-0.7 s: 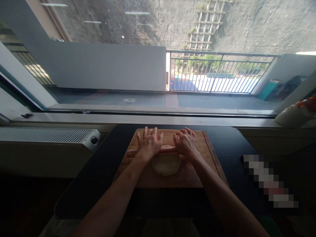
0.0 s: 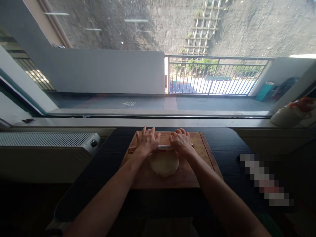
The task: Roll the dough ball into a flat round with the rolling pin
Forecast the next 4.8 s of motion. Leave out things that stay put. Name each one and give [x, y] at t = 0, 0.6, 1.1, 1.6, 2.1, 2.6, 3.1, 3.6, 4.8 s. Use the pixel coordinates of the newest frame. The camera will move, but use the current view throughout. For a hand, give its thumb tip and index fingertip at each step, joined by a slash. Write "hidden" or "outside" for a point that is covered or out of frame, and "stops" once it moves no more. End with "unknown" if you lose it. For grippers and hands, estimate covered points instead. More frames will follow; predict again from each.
wooden rolling pin with red and white label: [161, 147] [161, 147] [162, 153] [161, 161] [162, 167] [168, 155] [186, 145] [186, 144] [169, 155]
left hand: [159, 135]/[155, 129] [160, 134]/[156, 131] [159, 147]/[155, 139] [156, 158]/[154, 149] [152, 173]/[155, 159] [158, 149]/[162, 148] [172, 145]/[165, 148] [172, 155]/[170, 153] [149, 138]/[150, 136]
right hand: [171, 136]/[172, 139] [172, 137]/[173, 138] [172, 150]/[173, 146] [174, 163]/[173, 152] [180, 176]/[176, 163] [179, 164]/[180, 159] [192, 153]/[193, 152] [192, 152]/[194, 152] [185, 163]/[184, 158]

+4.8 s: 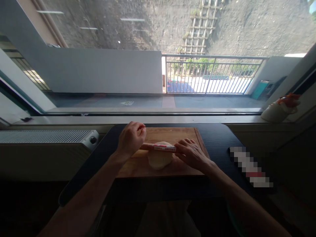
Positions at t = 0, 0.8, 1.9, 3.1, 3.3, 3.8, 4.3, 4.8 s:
wooden rolling pin with red and white label: [163, 148] [163, 144] [162, 155] [162, 147] [162, 146] [162, 143] [162, 144] [163, 146]
left hand: [145, 133]/[146, 131] [155, 137]/[153, 136] [155, 145]/[152, 137] [156, 139]/[152, 132] [157, 138]/[154, 131] [156, 132]/[152, 128] [156, 129]/[152, 127] [158, 134]/[154, 129]
right hand: [178, 154]/[177, 151] [169, 137]/[171, 137] [170, 149]/[172, 142] [169, 139]/[171, 139] [169, 138]/[171, 138] [169, 133]/[172, 135] [170, 131]/[173, 132] [171, 135]/[172, 135]

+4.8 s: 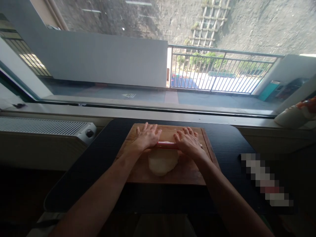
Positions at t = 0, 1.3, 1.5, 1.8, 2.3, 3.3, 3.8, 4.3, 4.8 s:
wooden rolling pin with red and white label: [166, 145] [167, 155] [167, 150] [167, 160] [167, 158] [166, 159] [166, 164] [167, 162] [166, 157]
left hand: [161, 131]/[157, 126] [160, 144]/[157, 134] [160, 143]/[156, 134] [159, 152]/[157, 140] [157, 155]/[155, 142] [153, 159]/[154, 144] [154, 167]/[155, 149] [155, 165]/[156, 148] [156, 158]/[155, 142]
right hand: [176, 134]/[177, 134] [177, 150]/[178, 144] [177, 148]/[179, 143] [177, 160]/[178, 147] [177, 164]/[179, 150] [179, 163]/[183, 148] [180, 172]/[183, 154] [180, 169]/[183, 152] [179, 163]/[184, 147]

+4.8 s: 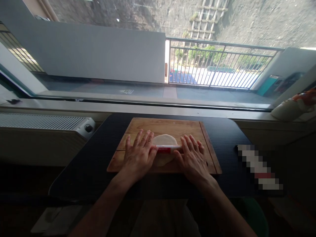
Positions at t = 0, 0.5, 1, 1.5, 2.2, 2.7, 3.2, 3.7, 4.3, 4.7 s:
wooden rolling pin with red and white label: [165, 149] [166, 147] [166, 149] [166, 151] [167, 145] [167, 143] [167, 144] [167, 149] [172, 134] [189, 128]
left hand: [156, 150]/[154, 135] [157, 145]/[154, 131] [157, 145]/[154, 132] [157, 148]/[154, 135] [159, 139]/[155, 128] [159, 135]/[155, 126] [159, 137]/[156, 128] [159, 141]/[157, 131] [161, 138]/[162, 136] [171, 134]/[162, 138]
right hand: [177, 154]/[182, 140] [178, 148]/[182, 136] [178, 149]/[181, 138] [178, 152]/[181, 140] [178, 143]/[182, 134] [179, 141]/[182, 132] [178, 144]/[181, 135] [177, 152]/[180, 139] [182, 141]/[182, 138] [195, 135]/[194, 133]

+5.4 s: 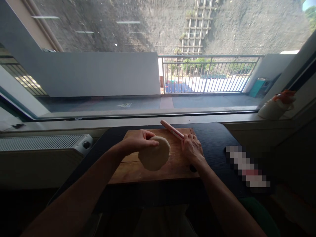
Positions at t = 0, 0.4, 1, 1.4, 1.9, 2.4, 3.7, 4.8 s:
wooden rolling pin with red and white label: [179, 135] [178, 135] [156, 148] [156, 150] stops
left hand: [159, 142]/[158, 142] [152, 147]/[152, 145] [136, 135]/[137, 133] [146, 142]/[143, 148] [148, 140]/[146, 136] [147, 143]/[145, 137] stops
right hand: [184, 140]/[184, 138] [183, 141]/[184, 138] [171, 153]/[167, 149] [165, 141]/[167, 141] [165, 140]/[169, 135] [165, 144]/[169, 139] [166, 144]/[170, 139] [167, 147]/[171, 141]

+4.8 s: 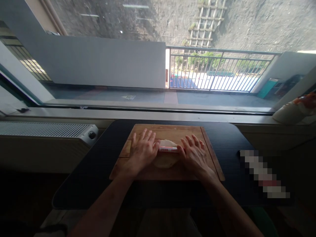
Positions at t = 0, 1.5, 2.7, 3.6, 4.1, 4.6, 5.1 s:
wooden rolling pin with red and white label: [167, 149] [168, 146] [169, 144] [170, 144] [186, 135] stops
left hand: [159, 143]/[156, 134] [161, 135]/[157, 129] [162, 132]/[158, 127] [158, 126]/[157, 123] [162, 145]/[159, 143] [171, 149]/[166, 149] [159, 152]/[156, 153]
right hand: [180, 147]/[182, 140] [179, 138]/[181, 136] [180, 135]/[181, 133] [181, 135]/[181, 135] [195, 144]/[195, 142] stops

